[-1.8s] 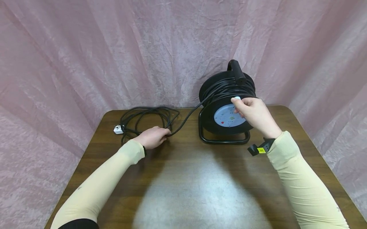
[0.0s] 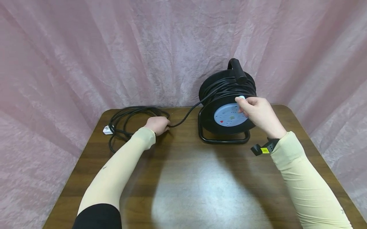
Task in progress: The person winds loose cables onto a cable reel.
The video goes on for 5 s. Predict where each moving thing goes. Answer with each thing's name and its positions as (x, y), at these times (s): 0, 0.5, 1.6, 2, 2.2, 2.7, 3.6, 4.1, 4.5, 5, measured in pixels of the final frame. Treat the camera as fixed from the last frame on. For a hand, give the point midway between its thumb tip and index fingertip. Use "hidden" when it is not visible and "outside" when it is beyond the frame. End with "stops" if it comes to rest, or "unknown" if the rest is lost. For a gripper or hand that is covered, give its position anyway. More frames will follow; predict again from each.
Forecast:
left hand: (168, 129) (168, 125) (172, 118) (173, 118) (174, 118) (178, 116) (178, 117) (179, 116) stops
right hand: (236, 105) (244, 107) (250, 110) (252, 112) (254, 113) (255, 117) (255, 119) (255, 121) stops

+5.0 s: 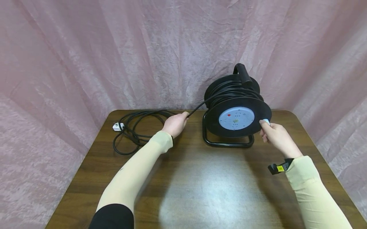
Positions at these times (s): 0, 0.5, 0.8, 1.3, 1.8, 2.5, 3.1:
left hand: (186, 118) (187, 118) (187, 118) (186, 118) (183, 117) (178, 118) (185, 115)
right hand: (259, 128) (258, 130) (257, 131) (254, 134) (250, 136) (247, 138) (245, 139)

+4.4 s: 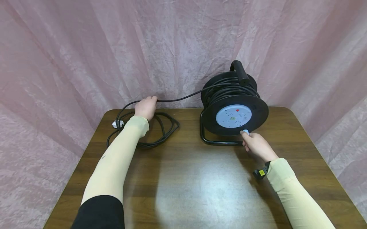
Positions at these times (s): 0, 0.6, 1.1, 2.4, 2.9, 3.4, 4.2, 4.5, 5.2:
left hand: (156, 103) (149, 107) (153, 111) (162, 115) (164, 115) (163, 115) (155, 115) stops
right hand: (241, 138) (239, 139) (236, 139) (230, 140) (227, 140) (224, 141) (222, 140) (221, 140) (216, 139)

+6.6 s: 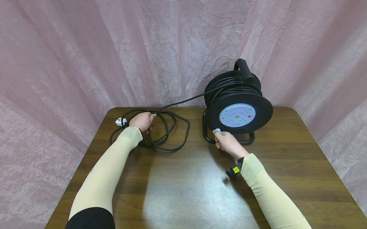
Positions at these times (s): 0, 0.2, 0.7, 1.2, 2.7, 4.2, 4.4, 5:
left hand: (153, 119) (153, 118) (154, 117) (154, 116) (159, 114) (165, 114) (166, 115) (170, 113)
right hand: (213, 137) (212, 136) (211, 136) (209, 134) (205, 127) (212, 116) (213, 115) (218, 111)

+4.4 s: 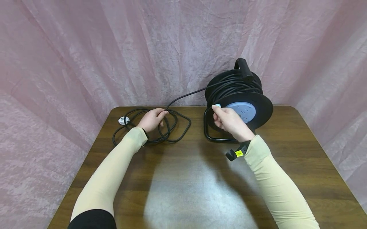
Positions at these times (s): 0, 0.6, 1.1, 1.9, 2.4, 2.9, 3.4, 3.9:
left hand: (167, 113) (170, 111) (170, 111) (170, 115) (170, 118) (173, 120) (179, 122) (182, 122)
right hand: (212, 114) (217, 110) (222, 107) (232, 105) (240, 104) (247, 104) (254, 107) (260, 112)

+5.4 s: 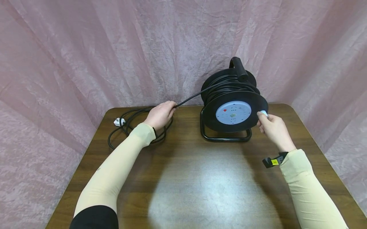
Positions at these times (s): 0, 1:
left hand: (175, 109) (169, 102)

